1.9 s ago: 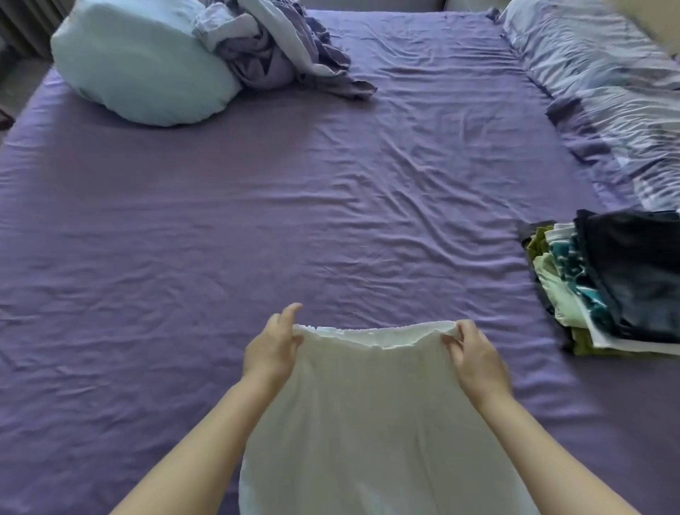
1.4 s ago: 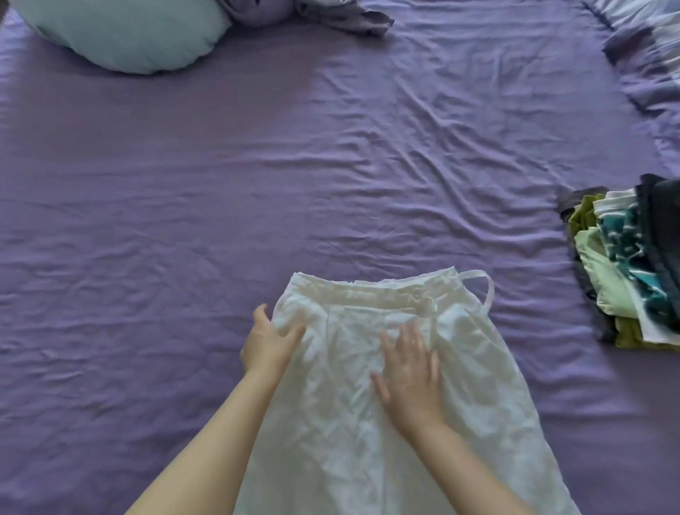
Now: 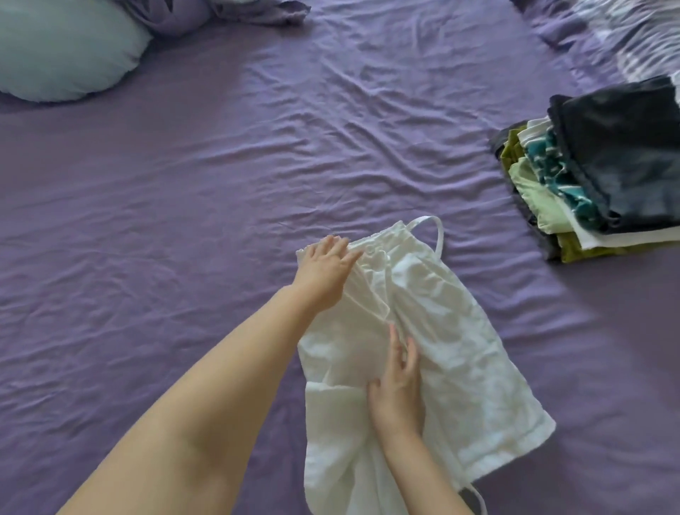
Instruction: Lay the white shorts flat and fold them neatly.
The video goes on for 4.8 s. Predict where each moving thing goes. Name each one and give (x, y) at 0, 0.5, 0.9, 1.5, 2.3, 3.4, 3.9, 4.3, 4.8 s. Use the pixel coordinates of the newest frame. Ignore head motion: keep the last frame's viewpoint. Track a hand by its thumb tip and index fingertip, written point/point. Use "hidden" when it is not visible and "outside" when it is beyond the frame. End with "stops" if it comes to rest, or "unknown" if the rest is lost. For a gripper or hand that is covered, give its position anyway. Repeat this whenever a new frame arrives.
white shorts: (409, 372) (419, 370) (432, 367) (447, 369) (445, 368) (438, 362) (437, 359) (443, 363) (440, 372)
left hand: (329, 271)/(359, 242) (364, 248)/(347, 243) (417, 228)/(411, 226) (442, 299)/(432, 269) (393, 482)/(376, 447) (440, 428)/(425, 406) (384, 427)/(384, 420) (416, 428)/(381, 429) (358, 468)/(336, 416)
right hand: (382, 377)/(397, 320) (465, 392)/(458, 359) (511, 374)/(505, 337) (529, 379)/(515, 355) outside/(396, 434) (452, 400)/(450, 404) (428, 386)/(425, 377) (419, 339)/(420, 338) (409, 361)/(414, 360)

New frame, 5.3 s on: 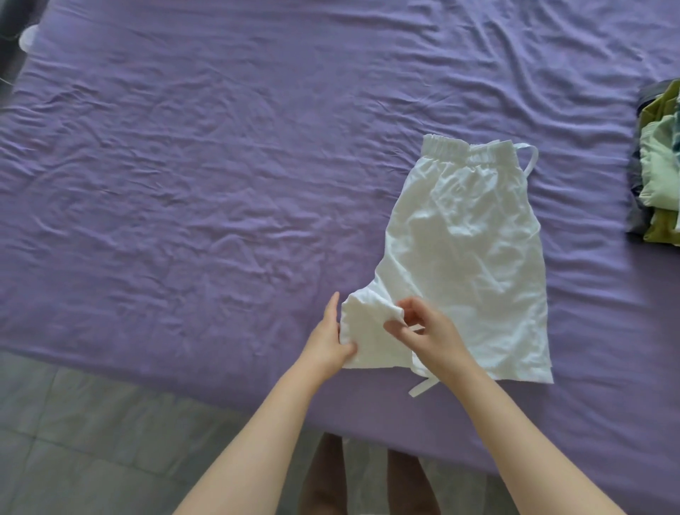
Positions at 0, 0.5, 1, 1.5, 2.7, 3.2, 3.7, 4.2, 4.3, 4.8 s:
white shorts: (465, 268) (459, 264) (455, 266) (453, 264) (467, 264) (463, 294) (447, 313) stops
left hand: (353, 343)/(336, 289) (347, 300)/(361, 289) (370, 319)/(378, 285) (430, 287)/(424, 248) (466, 152)/(456, 132) (452, 301)/(474, 272) (437, 368)/(452, 345) (455, 342)/(456, 274) (451, 341)/(447, 273) (413, 302)/(359, 250)
right hand: (387, 323)/(392, 318) (424, 321)/(409, 304) (445, 303)/(453, 267) (454, 248)/(459, 208) (503, 168)/(507, 154) (517, 333)/(498, 295) (492, 382)/(483, 354) (478, 316)/(487, 275) (471, 311)/(480, 274) (484, 311)/(559, 286)

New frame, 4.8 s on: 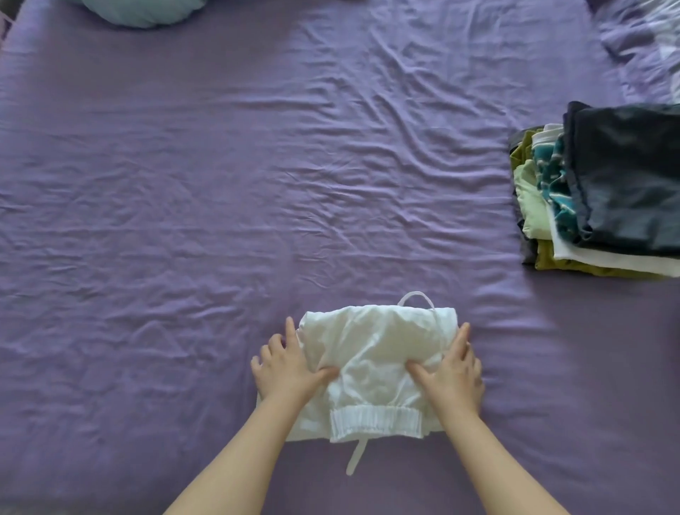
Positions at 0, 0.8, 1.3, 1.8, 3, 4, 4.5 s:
white shorts: (370, 370) (460, 328) (609, 314) outside outside outside outside
stack of folded clothes with black top: (608, 189) (608, 189) (608, 189) (608, 189) (608, 189) (594, 202) (616, 194)
left hand: (338, 363)/(280, 317) (494, 333)/(473, 318) outside outside outside (599, 167)/(513, 190) (615, 163)/(566, 195)
right hand: (407, 360)/(470, 323) (638, 372)/outside outside outside outside (642, 206)/(663, 215) (673, 194)/(635, 213)

